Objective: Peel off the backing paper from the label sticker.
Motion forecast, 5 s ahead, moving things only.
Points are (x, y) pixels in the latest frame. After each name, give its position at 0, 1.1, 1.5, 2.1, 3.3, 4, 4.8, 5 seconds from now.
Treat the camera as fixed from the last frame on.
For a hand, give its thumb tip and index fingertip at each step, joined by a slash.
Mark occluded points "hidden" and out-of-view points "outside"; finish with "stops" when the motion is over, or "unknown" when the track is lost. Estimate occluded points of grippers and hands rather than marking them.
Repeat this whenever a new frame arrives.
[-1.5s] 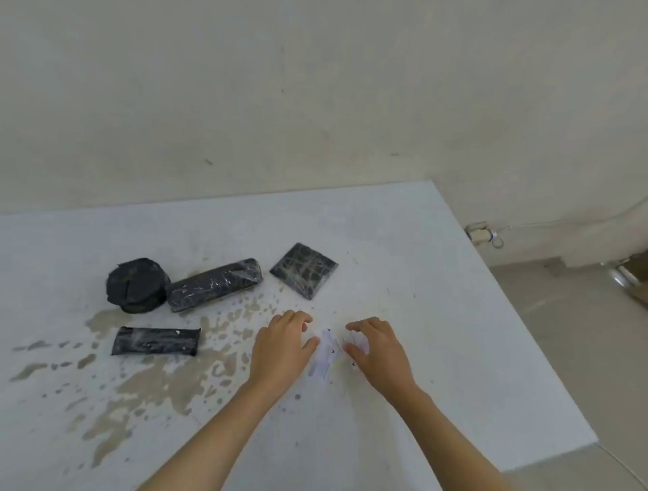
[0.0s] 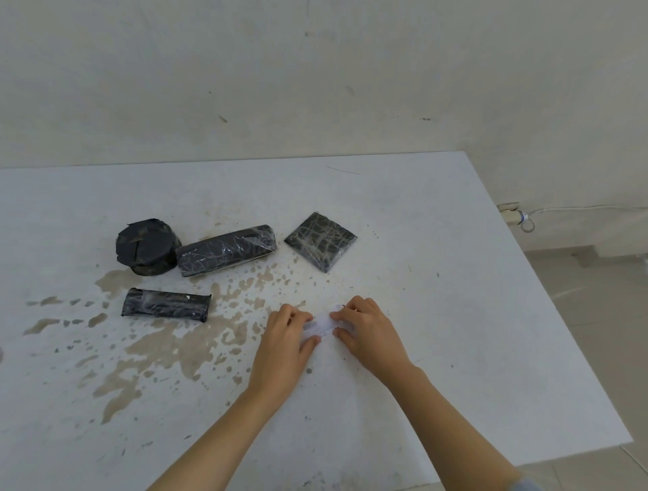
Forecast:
white printed label sticker: (323, 325) hidden hidden hidden (304, 280) (301, 275) (294, 279) (290, 278)
yellow backing paper: hidden hidden (315, 305) (303, 288) (307, 278) hidden hidden hidden
left hand: (318, 330)/(314, 311) (312, 306)/(316, 300) (303, 291)/(303, 280) (289, 285)/(292, 280) (302, 288)/(309, 272) (298, 278)/(300, 268) (296, 285)/(296, 273) (292, 283)/(294, 271)
right hand: (337, 328)/(333, 313) (327, 323)/(323, 316) (330, 302)/(326, 305) (311, 294)/(308, 284) (307, 271)/(305, 277) (299, 262)/(299, 274) (293, 263)/(292, 276) (293, 262)/(290, 273)

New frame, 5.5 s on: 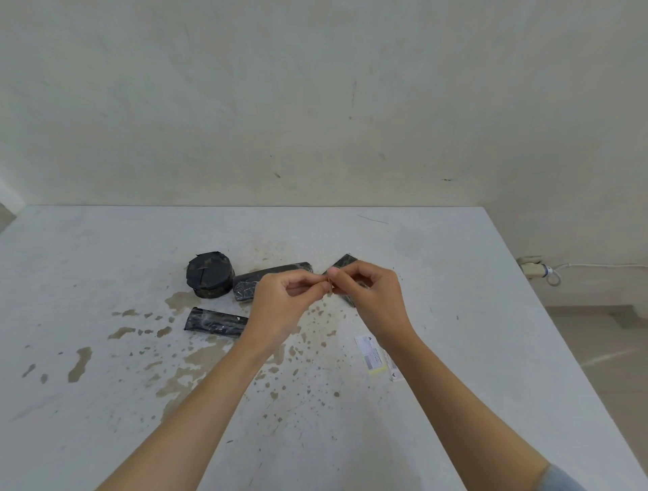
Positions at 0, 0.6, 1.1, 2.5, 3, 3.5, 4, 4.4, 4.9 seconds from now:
white printed label sticker: (318, 274) (299, 238) (245, 222) (219, 204) (215, 200) (215, 201) (216, 207) (221, 220) (257, 262)
yellow backing paper: hidden hidden (250, 226) hidden hidden hidden (226, 220) (238, 222) (319, 288)
left hand: (328, 285)/(332, 278) (296, 235)/(299, 232) (240, 218)/(242, 216) (219, 215)/(222, 208) (217, 214)/(223, 206) (218, 214)/(223, 207) (215, 215)/(216, 213) (208, 223)/(213, 223) (241, 268)/(245, 271)
right hand: (332, 270)/(329, 284) (301, 221)/(301, 234) (248, 209)/(246, 219) (231, 212)/(228, 216) (229, 209)/(226, 213) (232, 212)/(227, 217) (225, 214)/(224, 221) (250, 219)/(240, 225) (334, 287)/(329, 293)

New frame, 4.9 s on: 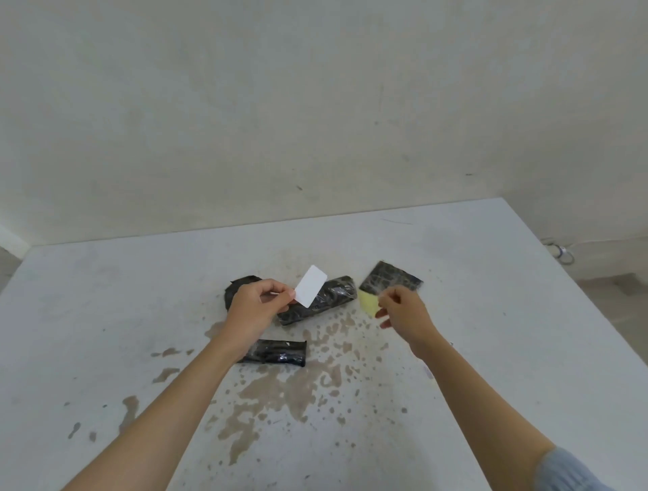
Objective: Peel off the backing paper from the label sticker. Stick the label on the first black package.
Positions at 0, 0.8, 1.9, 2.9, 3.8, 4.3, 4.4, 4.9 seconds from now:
white printed label sticker: (310, 285) hidden (334, 285) (323, 284) (317, 291) stops
yellow backing paper: (369, 303) (371, 353) stops
left hand: (295, 294)/(299, 297) (362, 323)/(370, 319) (305, 316)/(299, 281) (302, 304)/(301, 273) (296, 319)/(299, 289) (299, 308)/(298, 289) (302, 298)/(299, 283) (306, 298)/(300, 283)
right hand: (386, 300)/(381, 306) (391, 292)/(395, 309) (342, 289)/(348, 279) (330, 279)/(318, 279) (324, 281)/(321, 280) (324, 281)/(321, 278) (323, 281)/(322, 278) (318, 284)/(320, 278)

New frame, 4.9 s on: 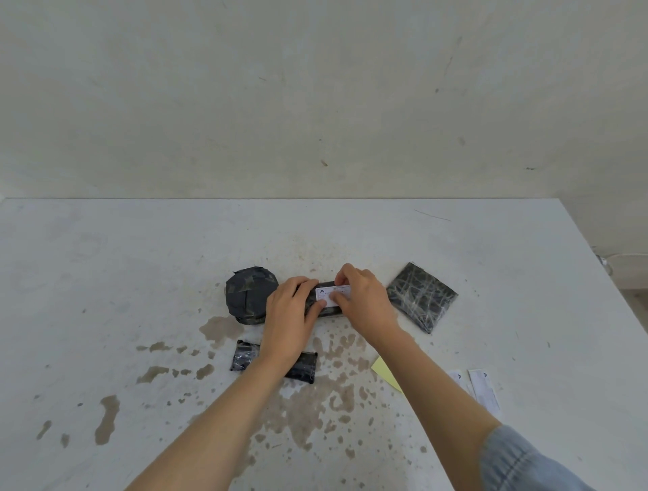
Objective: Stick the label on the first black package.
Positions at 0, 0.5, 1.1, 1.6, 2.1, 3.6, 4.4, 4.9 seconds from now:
long black wrapped box package: (325, 300) (330, 300) (330, 299) (331, 299) (331, 300) (321, 218) (319, 224) (319, 224)
white printed label sticker: (333, 296) (335, 298) (334, 297) (334, 297) (335, 298) (320, 216) (320, 221) (320, 221)
left hand: (321, 302)/(315, 282) (320, 303)/(314, 282) (324, 314)/(316, 276) (324, 313)/(317, 276) (323, 316)/(315, 278) (306, 233)/(301, 201) (320, 247)/(311, 209) (401, 380)/(389, 345)
right hand: (337, 287)/(340, 281) (338, 296)/(359, 277) (341, 284)/(357, 277) (321, 287)/(354, 277) (332, 298)/(357, 277) (335, 229)/(343, 199) (356, 252)/(366, 215) (417, 359)/(417, 340)

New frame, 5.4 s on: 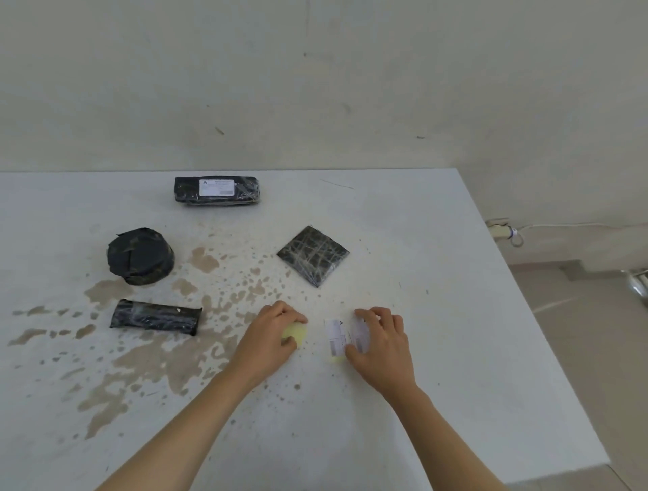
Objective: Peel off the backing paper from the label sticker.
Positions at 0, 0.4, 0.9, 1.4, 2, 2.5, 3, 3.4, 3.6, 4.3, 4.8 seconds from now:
white printed label sticker: (337, 337) (334, 337) (313, 308) (236, 246) (175, 224) (167, 227) (167, 227) (168, 230) (167, 238) (188, 247) (272, 278)
yellow backing paper: (339, 358) (338, 359) (319, 328) hidden hidden hidden hidden hidden (172, 243) (228, 244) (326, 314)
left hand: (293, 333)/(306, 317) (336, 336)/(333, 314) (303, 291)/(299, 284) (233, 259)/(237, 247) (176, 236)/(177, 223) (171, 242)/(170, 230) (169, 243)/(171, 229) (169, 237)/(172, 233) (167, 237)/(171, 234) (174, 250)/(179, 251) (254, 278)/(255, 277)
right hand: (351, 343)/(357, 310) (346, 345)/(356, 312) (325, 313)/(326, 308) (248, 259)/(250, 264) (184, 221)/(182, 222) (175, 225)/(175, 228) (176, 225)/(172, 228) (178, 229)/(173, 235) (179, 232)/(170, 235) (255, 240)/(247, 247) (344, 325)/(346, 323)

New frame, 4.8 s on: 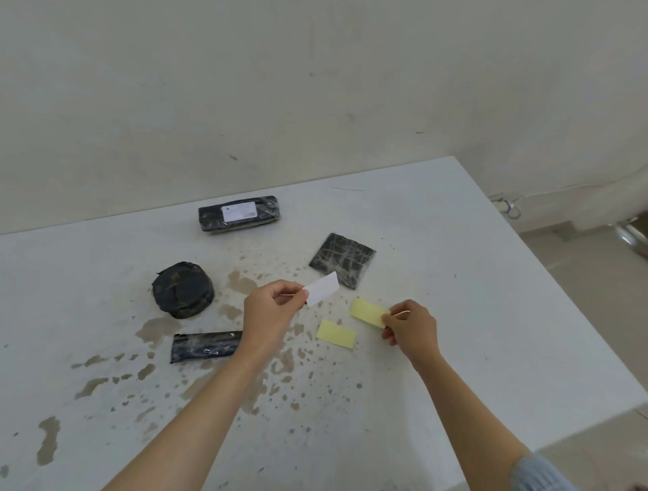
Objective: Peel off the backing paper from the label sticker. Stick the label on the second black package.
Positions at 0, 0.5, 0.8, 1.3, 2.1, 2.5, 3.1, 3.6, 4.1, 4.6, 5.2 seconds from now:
white printed label sticker: (321, 289) (352, 294) (317, 286) (230, 287) (168, 278) (175, 263) (181, 283) stops
left hand: (304, 291)/(305, 290) (335, 291)/(332, 291) (306, 299)/(301, 293) (181, 299)/(177, 288) (151, 274)/(151, 268) (151, 285)/(145, 272) (188, 301)/(152, 264) (189, 302)/(152, 264) (183, 305)/(174, 288) (179, 300)/(178, 288) (181, 294)/(161, 271)
right hand: (389, 320)/(390, 318) (365, 276)/(365, 304) (328, 284)/(330, 289) (233, 291)/(240, 286) (177, 284)/(185, 275) (190, 259)/(186, 259) (196, 271)/(194, 269) (198, 270)/(193, 268) (195, 268)/(194, 267) (190, 279)/(194, 268) (192, 282)/(195, 264)

